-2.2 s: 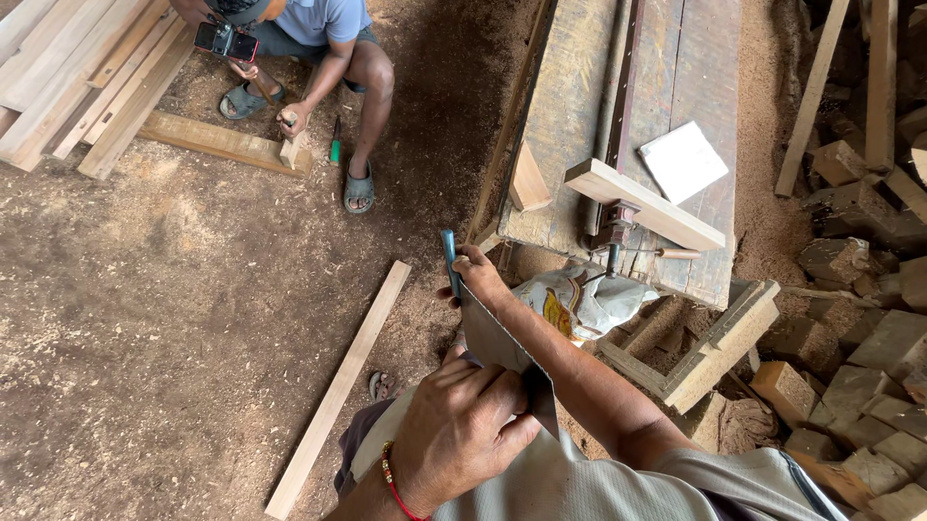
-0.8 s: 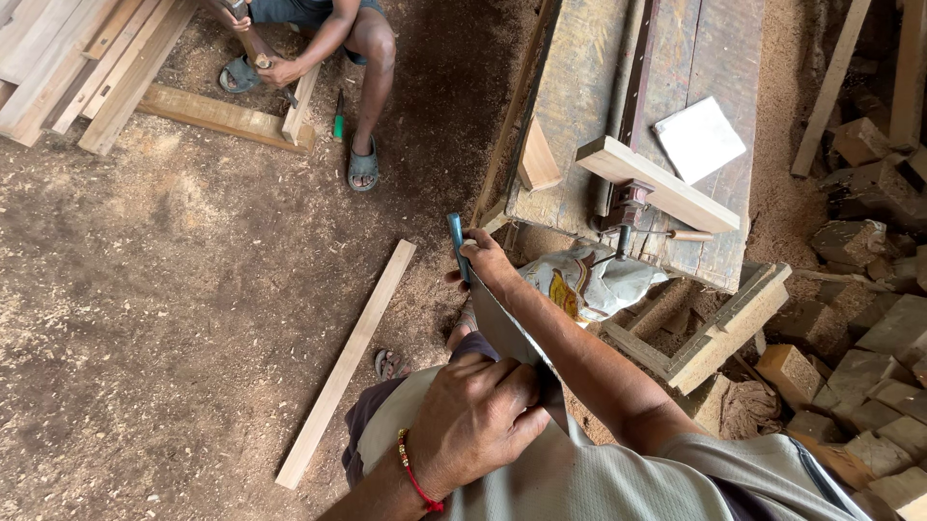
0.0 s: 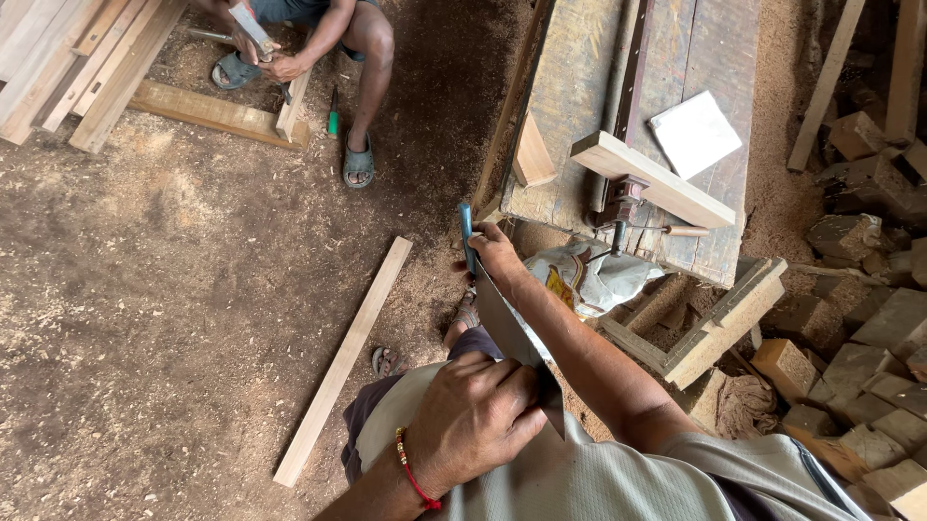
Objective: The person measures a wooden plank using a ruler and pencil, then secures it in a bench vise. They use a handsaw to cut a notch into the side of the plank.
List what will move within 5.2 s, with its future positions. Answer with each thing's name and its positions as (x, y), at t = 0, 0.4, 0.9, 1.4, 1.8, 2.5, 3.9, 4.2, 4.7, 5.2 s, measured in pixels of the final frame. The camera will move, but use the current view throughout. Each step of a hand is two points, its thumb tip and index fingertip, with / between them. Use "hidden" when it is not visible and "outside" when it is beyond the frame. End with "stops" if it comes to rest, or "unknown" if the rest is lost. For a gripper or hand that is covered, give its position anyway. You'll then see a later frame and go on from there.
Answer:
handsaw with blue handle: (501, 311) (506, 315) (507, 318) (540, 312) (616, 324) (683, 323) (691, 321) (681, 278) (672, 274) (669, 268)
left hand: (546, 407)/(537, 387) (550, 409)/(540, 384) (553, 406)/(544, 384) (455, 347)/(451, 336) (493, 307)/(473, 288) (540, 275)/(523, 268) (599, 254)/(586, 234) (566, 236)/(557, 229) (533, 229)/(523, 232) (541, 232)/(530, 232)
right hand: (473, 239)/(470, 226) (476, 241)/(474, 230) (477, 247)/(474, 239) (654, 247)/(649, 247) (742, 308)/(744, 309) (776, 337)/(777, 335) (799, 333)/(801, 337) (772, 281)/(777, 282) (771, 279)/(767, 283) (760, 280)/(753, 283)

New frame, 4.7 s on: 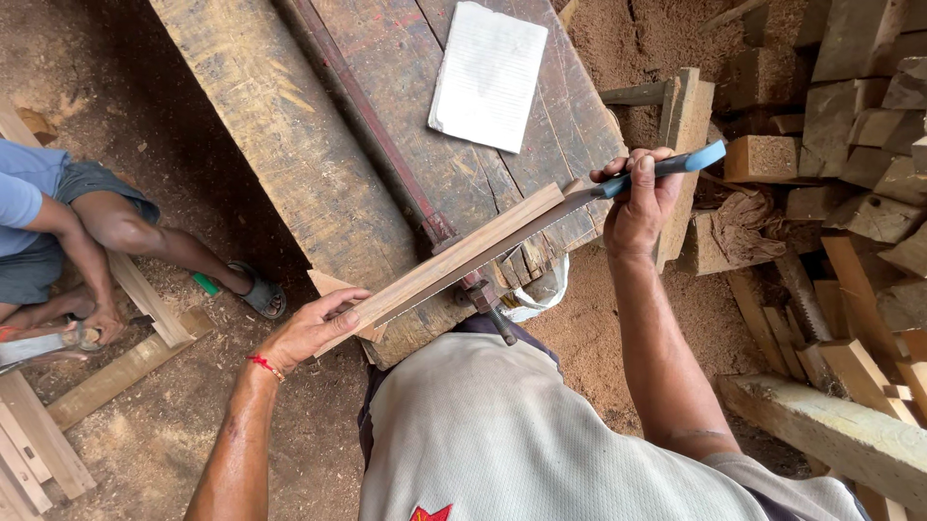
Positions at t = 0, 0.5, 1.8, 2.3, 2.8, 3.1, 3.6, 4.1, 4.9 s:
handsaw with blue handle: (536, 229) (527, 229) (543, 216) (505, 225) (487, 236) (500, 228) (490, 231) (499, 216) (514, 227)
angled wooden wedge block: (336, 291) (336, 291) (336, 291) (336, 291) (336, 291) (336, 291) (336, 291) (336, 291) (412, 352)
left hand: (360, 317)/(367, 296) (371, 310)/(375, 286) (364, 347)/(363, 285) (371, 350)/(367, 285) (370, 323)/(366, 278) (366, 329)/(368, 282) (372, 304)/(371, 264) (377, 297)/(374, 255) (383, 302)/(384, 258)
right hand: (646, 157)/(649, 158) (634, 167)/(632, 169) (609, 155)/(605, 162) (574, 161)/(590, 157) (545, 184)/(567, 170) (541, 184)/(560, 172) (543, 183)/(562, 175) (525, 255)/(522, 257) (423, 391)/(446, 347)

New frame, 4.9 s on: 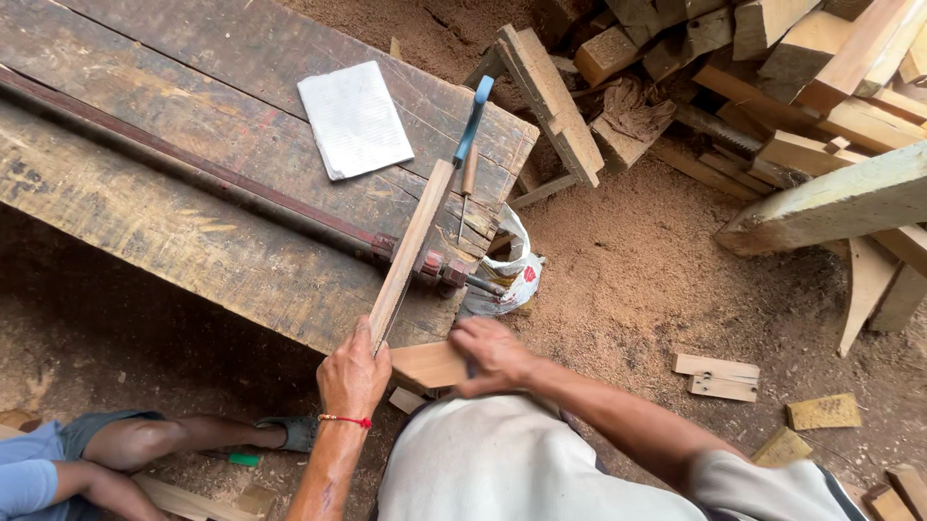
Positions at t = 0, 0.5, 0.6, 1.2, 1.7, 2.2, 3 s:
angled wooden wedge block: (429, 363) (502, 237) (486, 240) (452, 237) (447, 239) (447, 239) (448, 203)
thin file with wooden handle: (466, 191) (466, 191) (466, 191) (466, 191) (475, 170) (468, 132) (468, 132)
right hand: (462, 388)/(457, 344) (522, 268)/(534, 246) (505, 268)/(515, 241) (467, 264)/(472, 219) (487, 166)/(469, 170) (473, 218)/(466, 195) (465, 229)/(463, 191)

